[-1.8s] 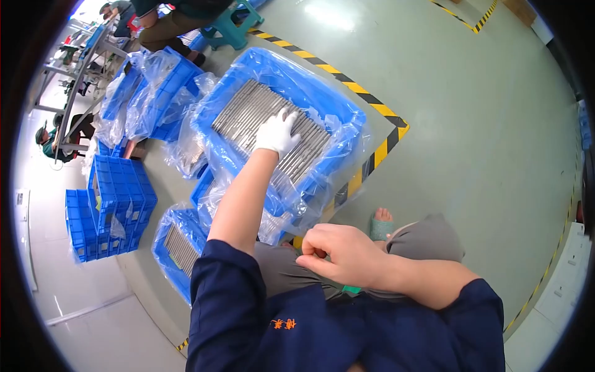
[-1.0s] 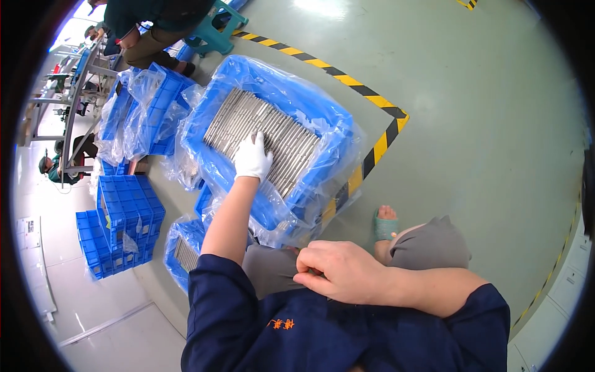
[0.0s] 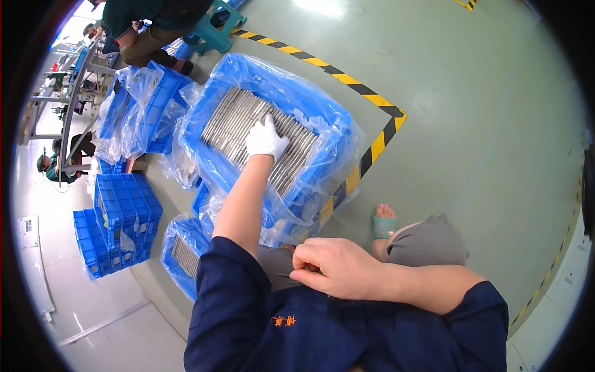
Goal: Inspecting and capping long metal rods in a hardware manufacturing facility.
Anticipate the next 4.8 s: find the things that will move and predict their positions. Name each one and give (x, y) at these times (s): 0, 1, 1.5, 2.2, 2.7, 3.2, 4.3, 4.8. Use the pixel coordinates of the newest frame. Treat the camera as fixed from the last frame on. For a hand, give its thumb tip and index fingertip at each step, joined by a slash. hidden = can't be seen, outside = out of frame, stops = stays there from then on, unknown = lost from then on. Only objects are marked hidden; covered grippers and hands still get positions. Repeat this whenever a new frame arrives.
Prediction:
bundle of long metal rods: (272, 144) (215, 129) (266, 205) (236, 255) (232, 248) (232, 249) (252, 256) (214, 260)
left hand: (284, 138)/(267, 117) (181, 106)/(190, 114) (184, 260)/(191, 256) (257, 287)/(265, 274) (249, 267)/(260, 267) (250, 270)/(263, 266) (265, 295)/(277, 281) (230, 273)/(242, 263)
right hand: (298, 275)/(308, 269) (276, 227)/(268, 217) (261, 180)/(262, 184) (233, 236)/(237, 240) (244, 218)/(241, 212) (243, 230)/(237, 219) (241, 227)/(246, 227) (247, 247)/(237, 251)

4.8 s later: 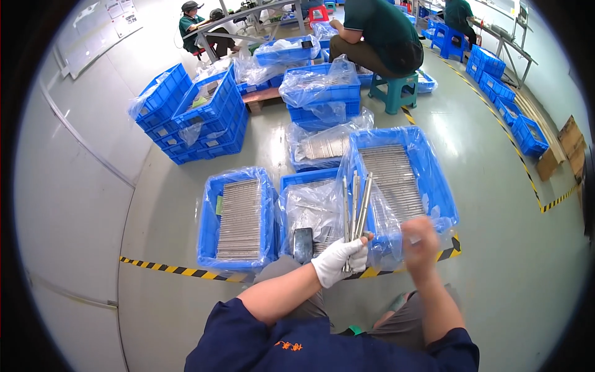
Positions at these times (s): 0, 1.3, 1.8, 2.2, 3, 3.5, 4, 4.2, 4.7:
bundle of long metal rods: (355, 221) (382, 297) (370, 231) (369, 228) (364, 229) (367, 234) (373, 239) stops
small round metal ring gauge: hidden hidden hidden (430, 217) (437, 219) (424, 233) (425, 227) (422, 229) (435, 218)
left hand: (363, 238)/(371, 240) (375, 329)/(380, 329) (368, 251)/(367, 261) (365, 257)/(365, 256) (357, 255)/(351, 259) (356, 259)/(351, 262) (359, 265)/(355, 266) (358, 264)/(354, 265) (361, 259)/(358, 264)
right hand: (405, 231)/(406, 227) (382, 280)/(376, 286) (402, 246)/(393, 235) (429, 218)/(423, 204) (436, 226)/(432, 207) (421, 244)/(421, 224) (424, 231)/(419, 217) (420, 235)/(417, 220) (433, 219)/(430, 211)

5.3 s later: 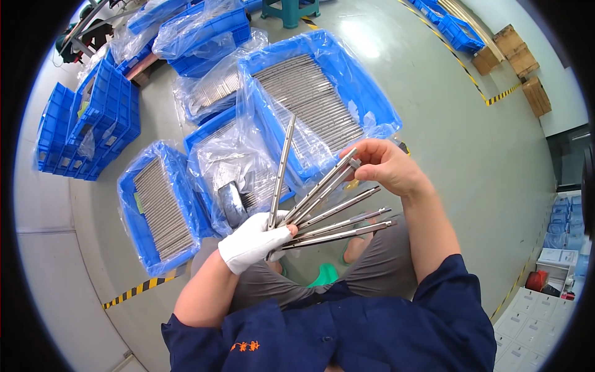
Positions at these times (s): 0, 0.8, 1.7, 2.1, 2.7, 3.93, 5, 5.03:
bundle of long metal rods: (314, 203) (327, 220) (344, 251) (289, 189) (354, 170) (286, 164) (287, 177) (287, 176)
small round metal ring gauge: (356, 165) (371, 142) (369, 175) hidden hidden hidden (353, 140) (353, 140)
left hand: (300, 227)/(304, 232) (311, 250)/(312, 249) (323, 268)/(329, 265) (303, 216)/(313, 213) (256, 165)/(283, 167) (296, 201)/(299, 193) (293, 214)/(295, 214) (293, 214)/(296, 215)
right hand: (356, 172)/(343, 153) (371, 148)/(358, 130) (371, 193)/(354, 165) (365, 143)/(358, 133) (331, 164)/(335, 169) (339, 177)/(321, 174) (359, 143)/(352, 125) (357, 144)/(350, 126)

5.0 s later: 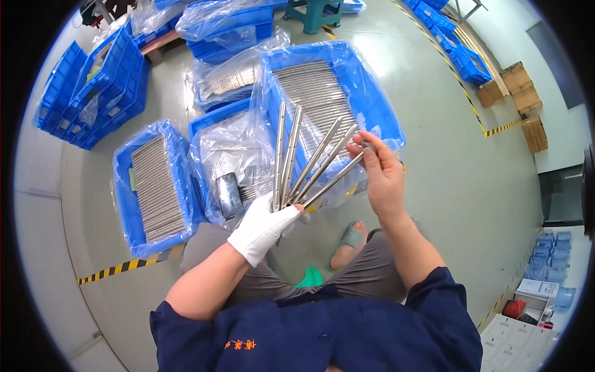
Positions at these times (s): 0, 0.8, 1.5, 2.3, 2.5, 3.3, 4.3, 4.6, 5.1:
bundle of long metal rods: (302, 170) (297, 169) (302, 175) (311, 186) (321, 198) (325, 210) (343, 247) (338, 249) (146, 175)
small round metal ring gauge: (368, 147) (370, 164) (369, 169) (383, 164) (366, 160) (384, 160) (378, 171) (385, 175) (403, 127)
left hand: (304, 207)/(305, 209) (289, 209)/(285, 208) (290, 212)/(287, 212) (300, 219)/(300, 208) (303, 223)/(304, 218) (303, 231)/(303, 234) (322, 261)/(330, 246) (323, 264)/(332, 252) (165, 203)/(171, 188)
right hand: (372, 150)/(366, 134) (375, 174)/(367, 152) (373, 181)/(365, 156) (378, 172)/(369, 153) (371, 169)/(359, 151) (379, 173)/(369, 152) (377, 184)/(365, 163) (391, 184)/(379, 159) (408, 127)/(399, 119)

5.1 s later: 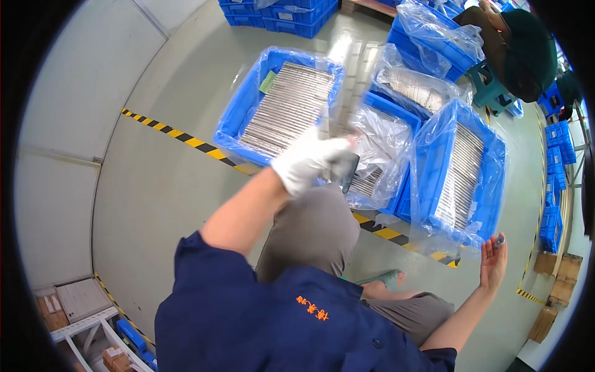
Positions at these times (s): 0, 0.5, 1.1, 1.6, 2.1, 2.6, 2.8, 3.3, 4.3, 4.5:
bundle of long metal rods: (348, 104) (253, 141) (279, 137) (274, 145) hidden hidden hidden hidden hidden hidden
small round metal ring gauge: (499, 241) (494, 240) (488, 240) (482, 239) stops
left hand: (346, 143)/(350, 134) (235, 140)/(240, 135) (267, 134)/(279, 122) (282, 147)/(288, 133) (280, 133)/(287, 131) (284, 129)/(286, 122) (285, 137)/(289, 128) (253, 111)/(253, 113) (293, 137)/(293, 122) (266, 116)/(261, 110)
right hand: (503, 244)/(500, 233) (499, 239)/(496, 231) (492, 239)/(490, 232) (487, 239)/(484, 232) (479, 237)/(477, 231) (486, 238)/(485, 232) (490, 245)/(489, 235) (489, 245)/(489, 236) (485, 241)/(486, 232) (485, 240)/(484, 232)

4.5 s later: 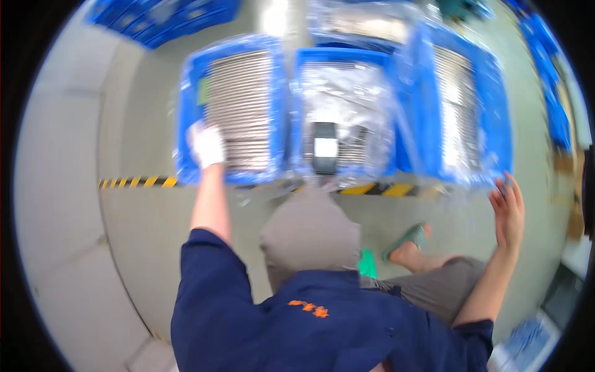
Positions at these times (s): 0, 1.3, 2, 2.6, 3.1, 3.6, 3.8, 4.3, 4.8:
small round metal ring gauge: (505, 187) (510, 228) (513, 230) (505, 219) hidden hidden hidden hidden hidden
bundle of long metal rods: hidden hidden (452, 109) (510, 108) (526, 205) (512, 236) (490, 213) (492, 206) (480, 202)
single long metal rod: hidden hidden hidden hidden hidden hidden hidden (499, 218) (555, 219)
left hand: (219, 127)/(211, 123) (464, 110)/(469, 103) (454, 115)/(458, 107) (522, 98)/(523, 95) (550, 201)/(552, 201) (500, 259)/(492, 266) (470, 250)/(462, 242) (471, 238)/(462, 232) (466, 238)/(459, 228)
right hand: (508, 186)/(504, 173) (506, 238)/(512, 220) (510, 238)/(514, 220) (508, 218)/(501, 204) (538, 198)/(536, 199) (516, 214)/(508, 213) (495, 213)/(485, 205) (501, 211)/(492, 204) (560, 226)/(560, 218)

